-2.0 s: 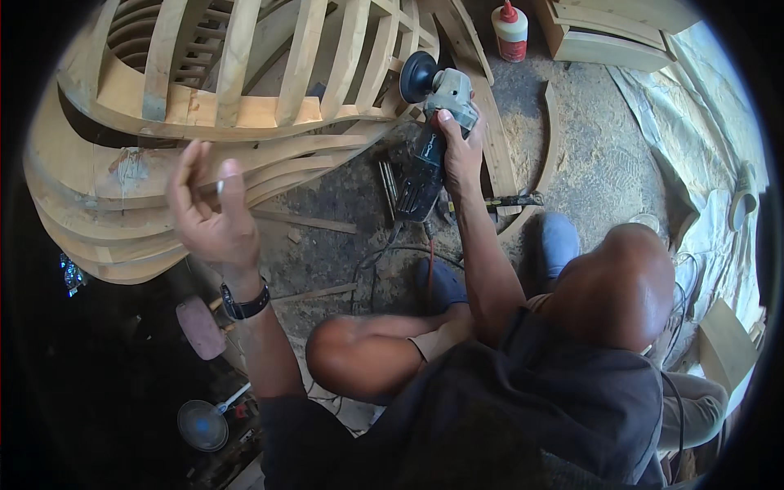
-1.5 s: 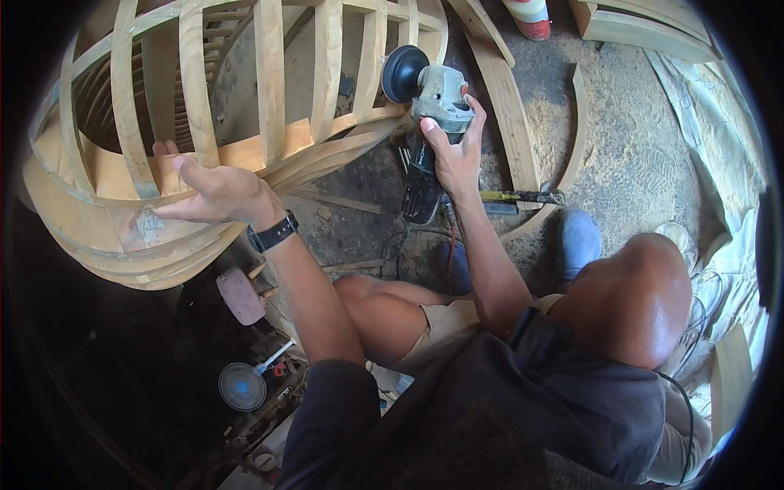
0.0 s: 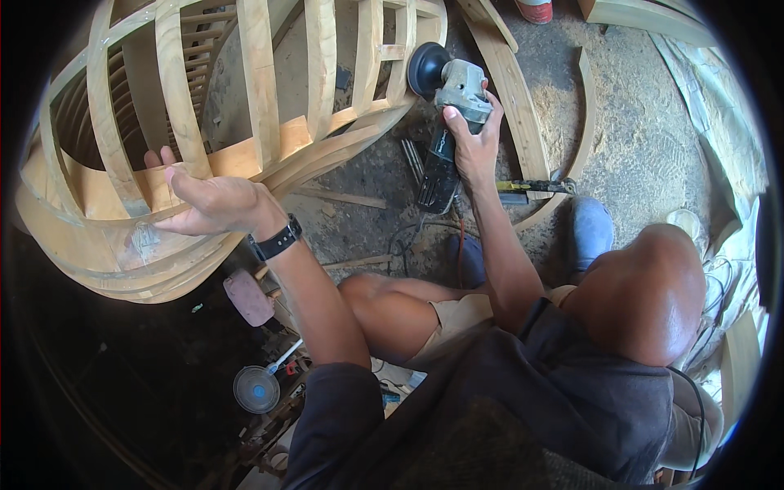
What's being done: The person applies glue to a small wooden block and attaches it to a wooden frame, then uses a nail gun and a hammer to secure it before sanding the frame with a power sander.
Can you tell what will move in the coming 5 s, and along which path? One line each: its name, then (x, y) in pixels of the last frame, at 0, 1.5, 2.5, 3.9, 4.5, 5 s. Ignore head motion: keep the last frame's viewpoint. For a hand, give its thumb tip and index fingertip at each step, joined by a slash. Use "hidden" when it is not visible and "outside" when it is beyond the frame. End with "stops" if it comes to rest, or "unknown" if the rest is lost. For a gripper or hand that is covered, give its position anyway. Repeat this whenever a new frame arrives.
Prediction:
angle grinder with sanding disc: (451, 130) (428, 139) (443, 134) (443, 112) (437, 118) (438, 121)
left hand: (168, 170)/(139, 191) (167, 181)/(134, 200) (164, 177)/(131, 198) (166, 186)/(122, 235) (167, 184)/(120, 234) (164, 183)/(124, 221)
right hand: (448, 108)/(483, 92) (419, 134)/(457, 103) (440, 119)/(477, 100) (430, 107)/(476, 78) (425, 118)/(473, 85) (426, 118)/(472, 87)

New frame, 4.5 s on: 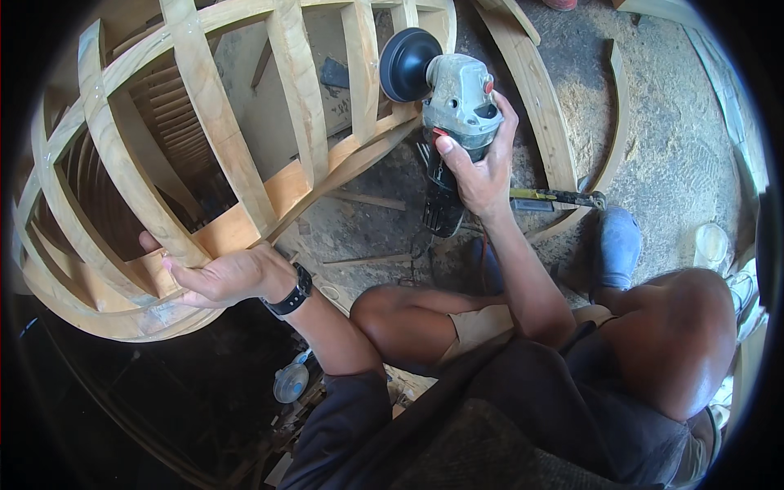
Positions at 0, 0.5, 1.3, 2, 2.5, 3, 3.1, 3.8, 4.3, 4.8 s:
angle grinder with sanding disc: (452, 137) (453, 140) (466, 142) (461, 137) (474, 133) (465, 132) (466, 131) (464, 130) (461, 131) (454, 136)
left hand: (167, 254)/(135, 302) (164, 255)/(136, 288) (165, 257)/(138, 284) (166, 256)/(138, 295) (166, 256)/(136, 297) (164, 259)/(138, 288) (165, 259)/(139, 285) (165, 258)/(138, 277) (165, 256)/(136, 291) (165, 256)/(134, 290)
right hand: (438, 140)/(491, 91) (438, 140)/(490, 94) (456, 136)/(497, 96) (454, 133)/(496, 91) (466, 125)/(507, 91) (457, 125)/(501, 88) (458, 124)/(502, 89) (455, 125)/(500, 88) (452, 129)/(496, 87) (445, 134)/(489, 87)

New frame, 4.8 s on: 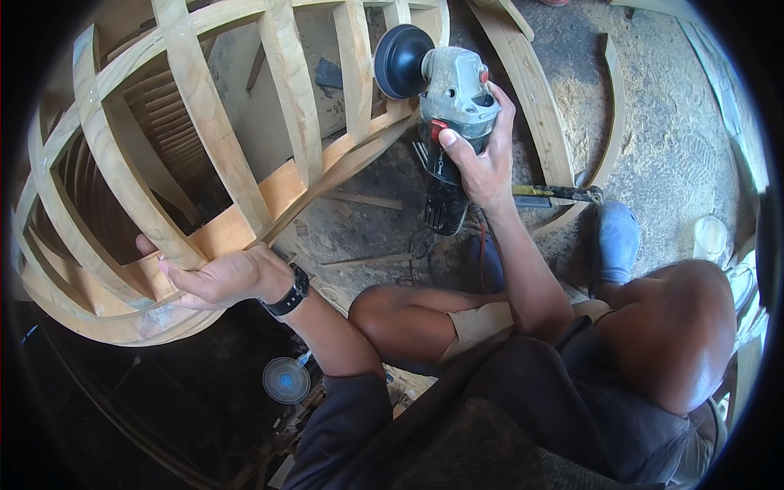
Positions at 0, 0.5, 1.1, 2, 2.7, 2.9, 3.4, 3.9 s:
angle grinder with sanding disc: (450, 132) (449, 133) (462, 125) (467, 123) (463, 119) (462, 120) (463, 122) (459, 127)
left hand: (162, 258)/(133, 293) (161, 260)/(135, 289) (163, 258)/(135, 294) (162, 257)/(135, 287) (160, 256)/(132, 289) (161, 256)/(131, 289) (159, 258)/(131, 273) (160, 256)/(135, 282)
right hand: (440, 131)/(484, 83) (441, 133)/(484, 83) (453, 120)/(498, 81) (456, 117)/(500, 82) (453, 114)/(500, 78) (453, 117)/(499, 79) (453, 119)/(498, 81) (449, 125)/(492, 84)

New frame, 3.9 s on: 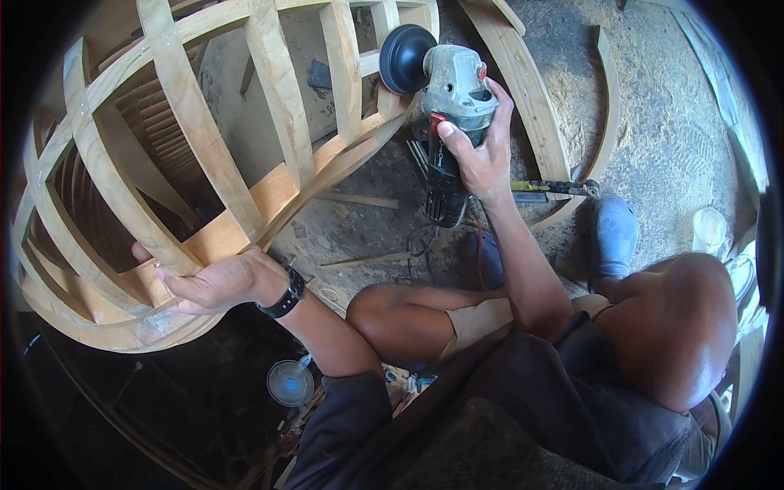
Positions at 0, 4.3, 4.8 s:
angle grinder with sanding disc: (450, 126) (482, 114) (474, 86)
curved ribbed wooden frame: (206, 169) hidden (231, 241)
right hand: (439, 126)/(483, 81) (482, 98)/(501, 54) (483, 64)/(482, 31)

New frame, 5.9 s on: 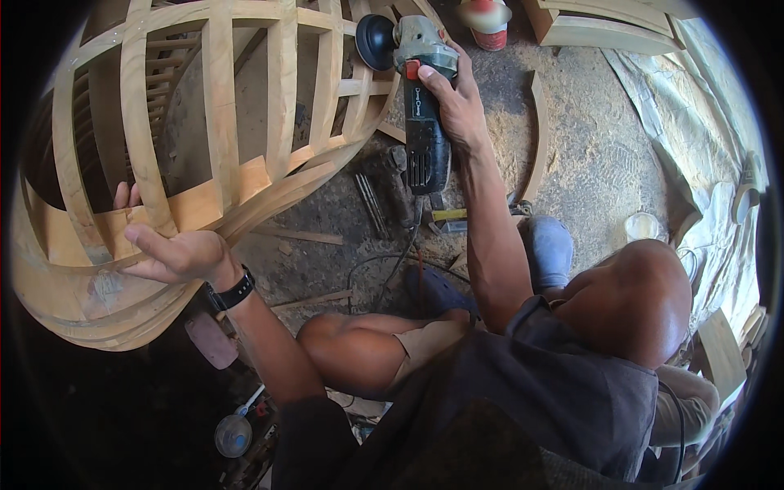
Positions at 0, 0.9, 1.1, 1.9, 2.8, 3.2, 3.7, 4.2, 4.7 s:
curved ribbed wooden frame: (194, 153) (186, 150) (185, 152) (184, 153) (185, 157) (187, 173) (194, 192) (196, 192) (202, 209)

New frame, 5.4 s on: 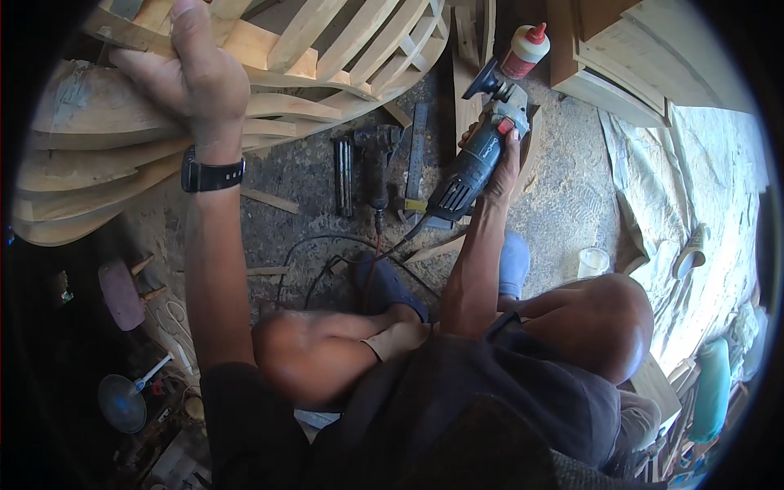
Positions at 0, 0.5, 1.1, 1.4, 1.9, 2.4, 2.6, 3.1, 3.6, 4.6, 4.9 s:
angle grinder with sanding disc: (484, 149) (480, 161) (432, 130) (430, 133) (430, 131) (432, 128) (421, 124) (425, 121) (421, 121) stops
curved ribbed wooden frame: (233, 86) (189, 149) (182, 176) (186, 170) (189, 164) (246, 111) (239, 101) (244, 91) stops
left hand: outside outside outside outside outside outside (204, 1)/outside outside stops
right hand: (517, 131)/(490, 113) (515, 143)/(485, 124) (452, 104)/(464, 89) (452, 107)/(463, 91) (448, 110)/(465, 89) (442, 106)/(465, 91) (440, 104)/(469, 89) (442, 100)/(472, 86) (438, 101)/(468, 87) (437, 110)/(462, 91) (434, 109)/(461, 89)

